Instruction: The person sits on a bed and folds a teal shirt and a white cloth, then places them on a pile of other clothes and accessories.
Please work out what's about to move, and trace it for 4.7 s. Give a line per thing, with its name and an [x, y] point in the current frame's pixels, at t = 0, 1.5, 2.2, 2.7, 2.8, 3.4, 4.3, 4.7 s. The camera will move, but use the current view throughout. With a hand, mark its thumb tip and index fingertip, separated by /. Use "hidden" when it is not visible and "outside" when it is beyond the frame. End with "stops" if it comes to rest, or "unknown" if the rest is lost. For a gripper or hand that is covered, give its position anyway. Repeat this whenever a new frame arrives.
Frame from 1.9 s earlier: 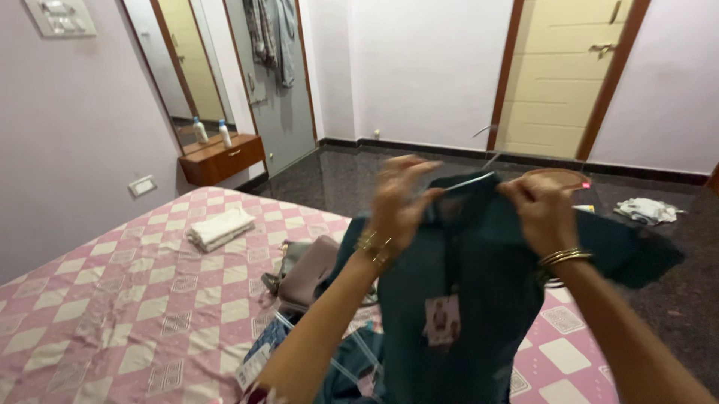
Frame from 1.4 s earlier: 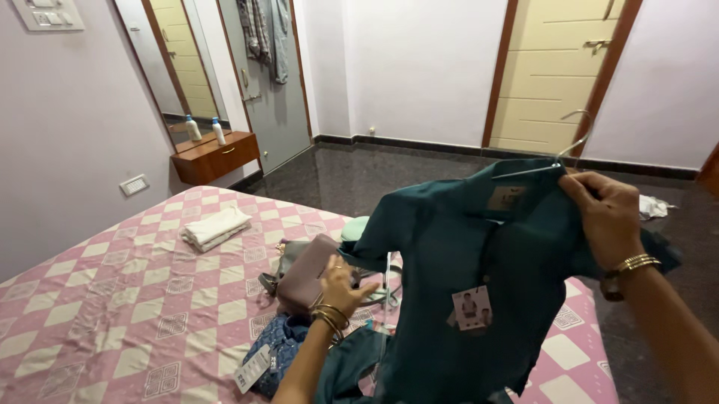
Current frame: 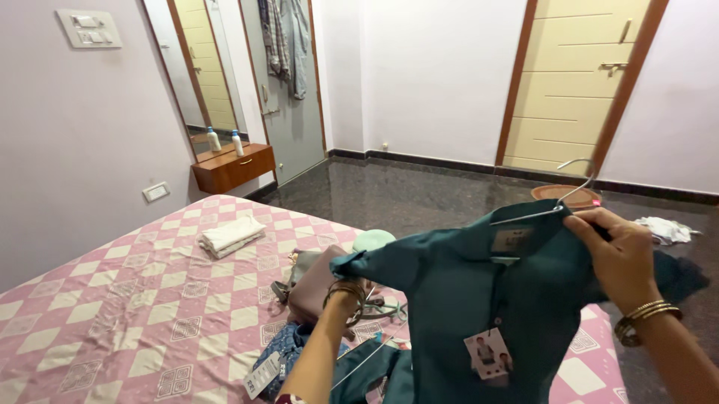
teal shirt with wire hanger: [494, 314] [501, 326] [465, 293] [456, 283] [444, 279] [443, 272] [454, 290] [450, 292]
empty white wire hanger: [365, 342] [310, 278] hidden hidden hidden hidden hidden hidden
left hand: [372, 269]/[372, 269] [406, 245]/[398, 252] [430, 207]/[421, 194] [434, 179]/[429, 189] [421, 175]/[416, 184] [438, 172]/[443, 172] [444, 176]/[434, 178] [438, 177]/[431, 185]
right hand: [568, 220]/[569, 215] [532, 233]/[541, 233] [519, 201]/[527, 204] [514, 204]/[513, 201] [509, 201]/[504, 197] [502, 194]/[501, 185] [473, 193]/[480, 189] [528, 285]/[560, 246]

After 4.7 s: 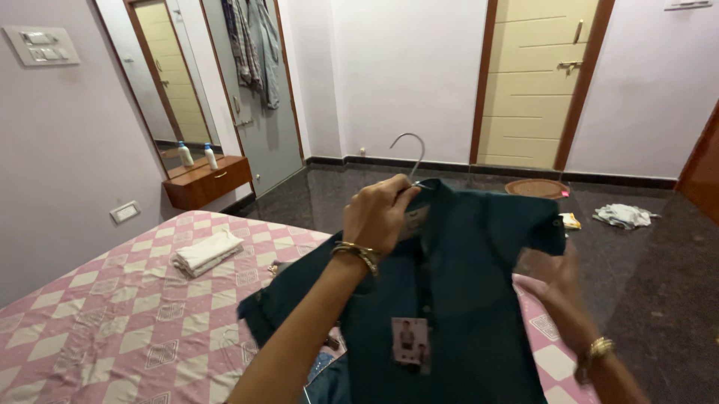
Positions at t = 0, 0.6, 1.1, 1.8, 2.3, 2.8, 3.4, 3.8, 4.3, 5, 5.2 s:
teal shirt with wire hanger: [433, 303] [449, 340] [425, 339] outside outside outside stops
left hand: [415, 185]/[409, 193] [447, 244]/[442, 243] [399, 228]/[395, 229] [342, 333]/[332, 328] outside outside outside outside outside/[509, 403] [518, 380]/[529, 383] [508, 398]/outside
right hand: [511, 288]/[539, 247] [473, 252]/[486, 226] [518, 292]/[532, 262] outside outside outside [656, 379]/[601, 350] outside outside outside/[571, 399] outside/[645, 398]

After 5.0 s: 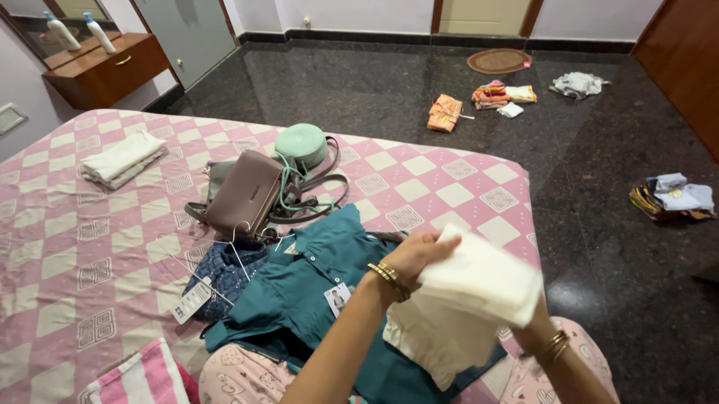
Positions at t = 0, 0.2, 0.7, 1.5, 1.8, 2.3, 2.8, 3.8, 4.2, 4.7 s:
teal shirt with wire hanger: [331, 290] [331, 290] [331, 290] [334, 304] [330, 305] [332, 300] [330, 298] [333, 311] [319, 304] [309, 287]
cream white pants: [466, 301] [547, 295] [531, 317] [532, 341] stops
left hand: [454, 240]/[465, 241] [445, 257]/[440, 264] [446, 377]/[443, 367] [397, 334]/[397, 334] [394, 325]/[395, 332] [390, 321]/[390, 328] [390, 323]/[390, 331] [293, 304]/[301, 303] [302, 304]/[300, 302] [323, 290]/[317, 292]
right hand: [482, 297]/[501, 251] [539, 269]/[565, 242] [533, 316]/[539, 281] [412, 333]/[415, 319] [415, 317]/[413, 332] [407, 329]/[401, 329] [403, 327]/[396, 330] [462, 328]/[453, 338] [375, 340]/[391, 299] [354, 259]/[351, 264]

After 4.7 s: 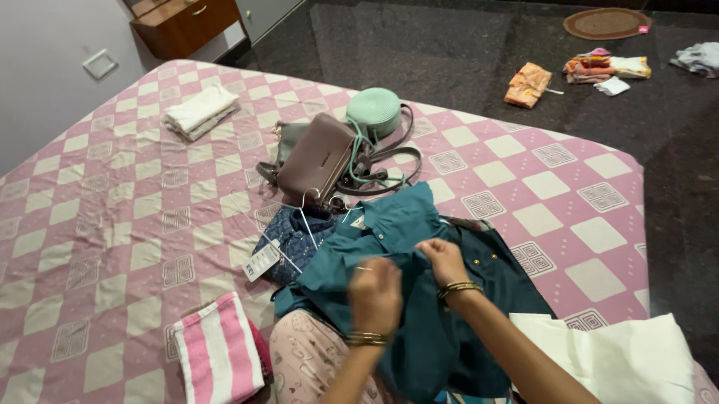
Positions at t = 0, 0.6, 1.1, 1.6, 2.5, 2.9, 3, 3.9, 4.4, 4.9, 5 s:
teal shirt with wire hanger: [388, 275] [383, 249] [372, 247] [380, 246] [373, 242] [372, 243] [373, 241] [368, 237] [399, 246] [419, 272] [422, 274]
left hand: [393, 275]/[386, 275] [379, 257]/[376, 259] [360, 239]/[370, 232] [358, 251]/[364, 219] [353, 214]/[355, 192] [354, 218]/[358, 203] [364, 219]/[356, 199] [349, 213]/[348, 207] [408, 249]/[405, 249] [403, 286]/[411, 275] [411, 299]/[422, 287]
right hand: [422, 244]/[418, 248] [431, 260]/[433, 222] [401, 208]/[395, 202] [420, 258]/[415, 256] [397, 233]/[390, 214] [397, 234]/[384, 214] [387, 237]/[377, 216] [394, 241]/[389, 239] [420, 265]/[417, 261] [445, 279]/[445, 277] [452, 277]/[456, 271]

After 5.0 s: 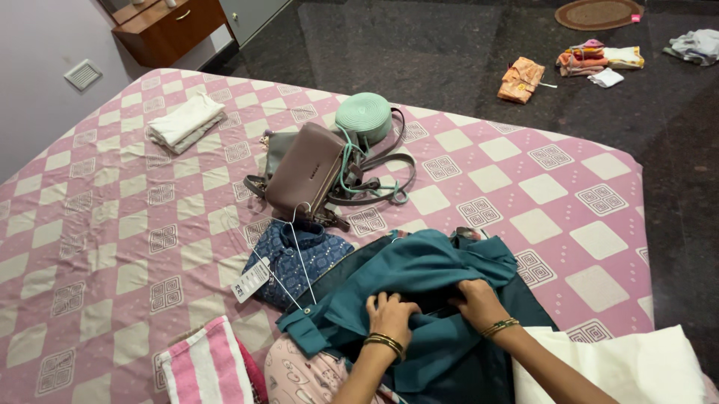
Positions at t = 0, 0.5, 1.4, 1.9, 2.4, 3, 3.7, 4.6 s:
teal shirt with wire hanger: [416, 292] [417, 301] [413, 303] [409, 303] [408, 301] [409, 299] [398, 293] [401, 287]
cream white pants: [618, 367] [618, 367] [594, 377] [533, 331] [520, 334] [529, 344] [523, 327] [529, 329]
left hand: [405, 324]/[416, 310] [428, 340]/[417, 315] [427, 337]/[436, 291] [428, 342]/[436, 290] [425, 339]/[433, 295] [430, 344]/[429, 292] [412, 323]/[410, 278] [417, 346]/[412, 334]
right hand: [447, 298]/[451, 291] [487, 333]/[478, 313] outside/[505, 366] [573, 356]/[558, 329] [506, 331]/[521, 318] [518, 344]/[493, 335] [434, 303]/[432, 296] [436, 305]/[424, 297]

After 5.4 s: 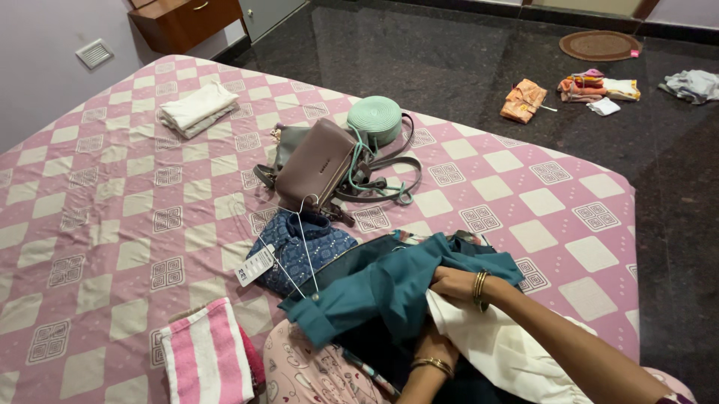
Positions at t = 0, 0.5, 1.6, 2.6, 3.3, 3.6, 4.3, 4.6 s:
teal shirt with wire hanger: [399, 286] [404, 287] [409, 288] [412, 308] [435, 320] stops
cream white pants: [506, 342] [512, 343] [517, 347] [429, 267] [425, 259] stops
left hand: [448, 328]/[447, 327] [431, 312]/[432, 308] [431, 312]/[431, 309] [441, 325]/[437, 324] [413, 307]/[419, 334] [417, 320]/[423, 313] [438, 311]/[437, 306] [433, 311]/[438, 306]
right hand: [431, 293]/[421, 293] [440, 293]/[435, 292] [450, 363]/[438, 354] [428, 245]/[419, 236] [475, 325]/[477, 316] [452, 324]/[459, 321] [469, 328]/[483, 331] [494, 312]/[503, 321]

